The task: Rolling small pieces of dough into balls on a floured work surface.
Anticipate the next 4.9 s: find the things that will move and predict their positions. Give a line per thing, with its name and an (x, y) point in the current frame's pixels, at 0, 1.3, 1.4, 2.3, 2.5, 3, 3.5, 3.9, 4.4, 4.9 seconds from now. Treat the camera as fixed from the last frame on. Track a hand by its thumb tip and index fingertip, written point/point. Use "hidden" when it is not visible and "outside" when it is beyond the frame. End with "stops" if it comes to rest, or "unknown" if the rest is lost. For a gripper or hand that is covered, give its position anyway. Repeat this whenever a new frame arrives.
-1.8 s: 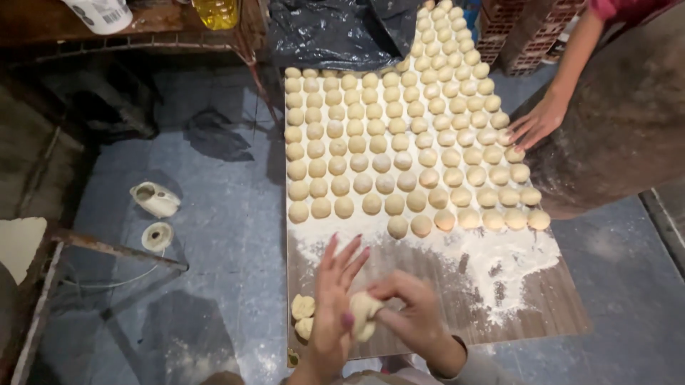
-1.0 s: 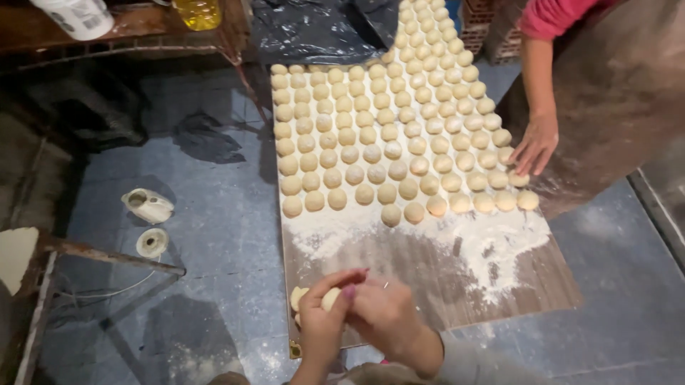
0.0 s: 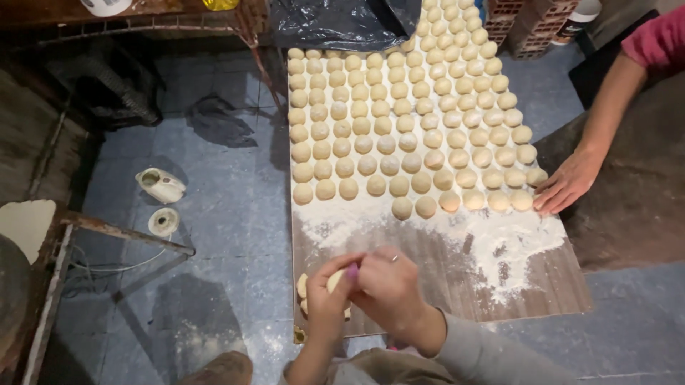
small dough ball: (337, 281) (335, 291) (335, 292) (351, 274) (354, 271) (376, 206) stops
small dough ball: hidden (330, 299) (330, 299) (330, 299) (330, 299) (330, 299) (327, 297) (312, 296) (358, 272) (324, 285)
left hand: (339, 261)/(349, 251) (292, 265)/(382, 229) (298, 270)/(394, 241) (302, 266)/(356, 233) (332, 242)/(331, 211) (275, 323)/(255, 313) (264, 338)/(252, 327) (331, 292)/(316, 274) (346, 272)/(351, 245) (342, 280)/(332, 243)
right hand: (346, 287)/(347, 280) (326, 374)/(307, 337) (332, 371)/(319, 330) (331, 350)/(328, 317) (340, 289)/(338, 260) (380, 205)/(381, 184) (341, 294)/(340, 278) (344, 307)/(340, 296) (365, 290)/(361, 276) (350, 290)/(350, 282)

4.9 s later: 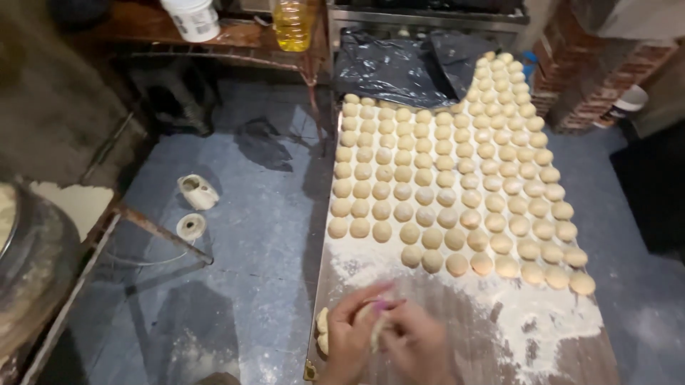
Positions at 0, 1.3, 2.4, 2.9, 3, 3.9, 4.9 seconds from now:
small dough ball: (374, 324) hidden hidden hidden hidden (424, 338) (394, 296)
left hand: (382, 322)/(375, 283) (373, 318)/(410, 275) (388, 276)/(470, 276) (397, 292)/(472, 273) (392, 284)/(469, 264) (365, 275)/(440, 265) (372, 284)/(359, 237)
right hand: (380, 334)/(382, 325) (380, 339)/(383, 327) (378, 362)/(358, 352) (387, 363)/(384, 329) (389, 368)/(394, 330) (367, 376)/(373, 345) (387, 297)/(390, 280)

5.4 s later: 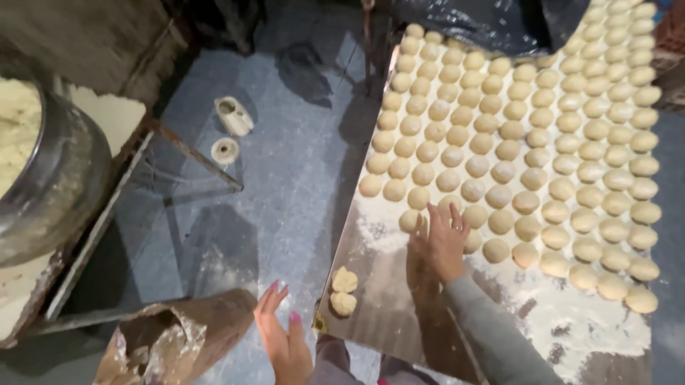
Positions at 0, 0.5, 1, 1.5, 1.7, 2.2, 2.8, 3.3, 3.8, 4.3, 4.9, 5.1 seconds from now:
small dough ball: (345, 280) (345, 280) (359, 274) (393, 323) (378, 290) (393, 296) (406, 292) (417, 295) (394, 283) (395, 313) (396, 367) hidden
left hand: (295, 308)/(279, 286) (298, 311)/(284, 288) (313, 297)/(302, 275) (420, 331)/(408, 248) (406, 293)/(406, 268) (419, 289)/(421, 272) (410, 273)/(423, 273) (429, 277)/(435, 266) (413, 261)/(419, 258) (395, 309)/(510, 295) (380, 285)/(495, 286) (384, 301)/(485, 302)
right hand: (417, 230)/(429, 201) (400, 242)/(414, 216) (364, 287)/(356, 278) (397, 320)/(410, 299) (400, 313)/(403, 303) (410, 319)/(412, 304) (417, 322)/(414, 312) (428, 322)/(429, 315) (422, 338)/(416, 325) outside/(406, 359) outside/(386, 360) outside/(377, 357)

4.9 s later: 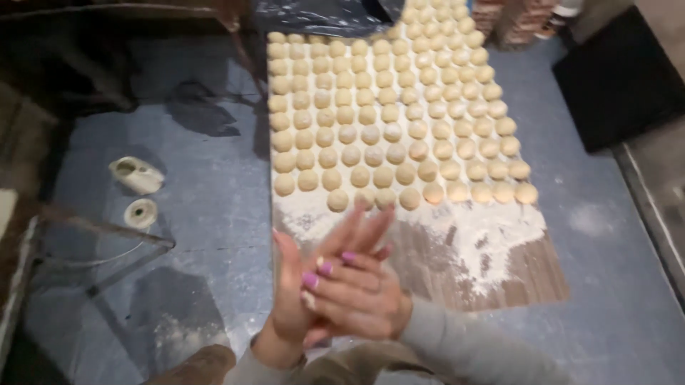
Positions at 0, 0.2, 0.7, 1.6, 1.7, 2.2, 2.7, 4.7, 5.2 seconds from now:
small dough ball: (310, 298) hidden hidden (308, 210) (308, 198) stops
small dough ball: (290, 296) (290, 296) (290, 296) (290, 296) (290, 296) (290, 296) (294, 298) (325, 266) hidden
left hand: (267, 233)/(364, 199) (284, 251)/(370, 219) (237, 264)/(320, 222) (208, 289)/(177, 270) (191, 312)/(161, 301) (196, 350)/(175, 340) (229, 314)/(220, 300) (344, 249)/(342, 237) (376, 203)/(383, 191)
right hand: (313, 351)/(310, 302) (303, 352)/(301, 303) (266, 369)/(256, 324) (299, 224)/(301, 197) (306, 211)/(303, 177) (316, 212)/(313, 190) (300, 304)/(291, 290) unknown

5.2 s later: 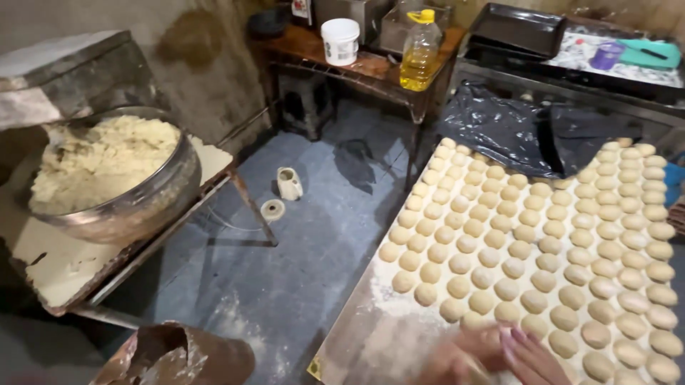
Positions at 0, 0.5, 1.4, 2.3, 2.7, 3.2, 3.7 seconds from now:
left hand: (459, 316)/(472, 312) (483, 329)/(552, 346) (395, 308)/(459, 332) (359, 273)/(397, 307) (326, 258)/(385, 297) (298, 252)/(352, 268) (290, 276)/(284, 262)

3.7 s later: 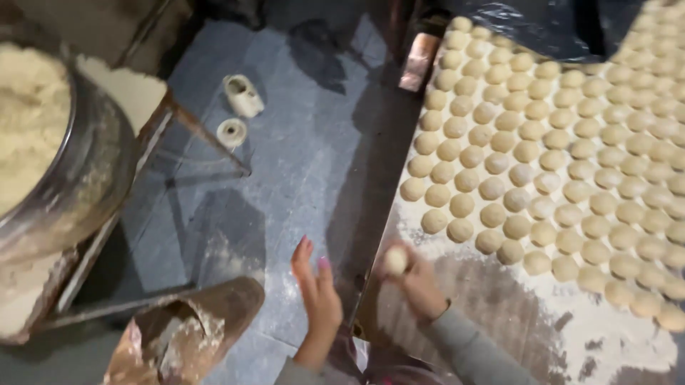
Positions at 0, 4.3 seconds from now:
small dough ball: (395, 260) (425, 217)
right hand: (390, 261)/(395, 238) (409, 257)/(409, 226)

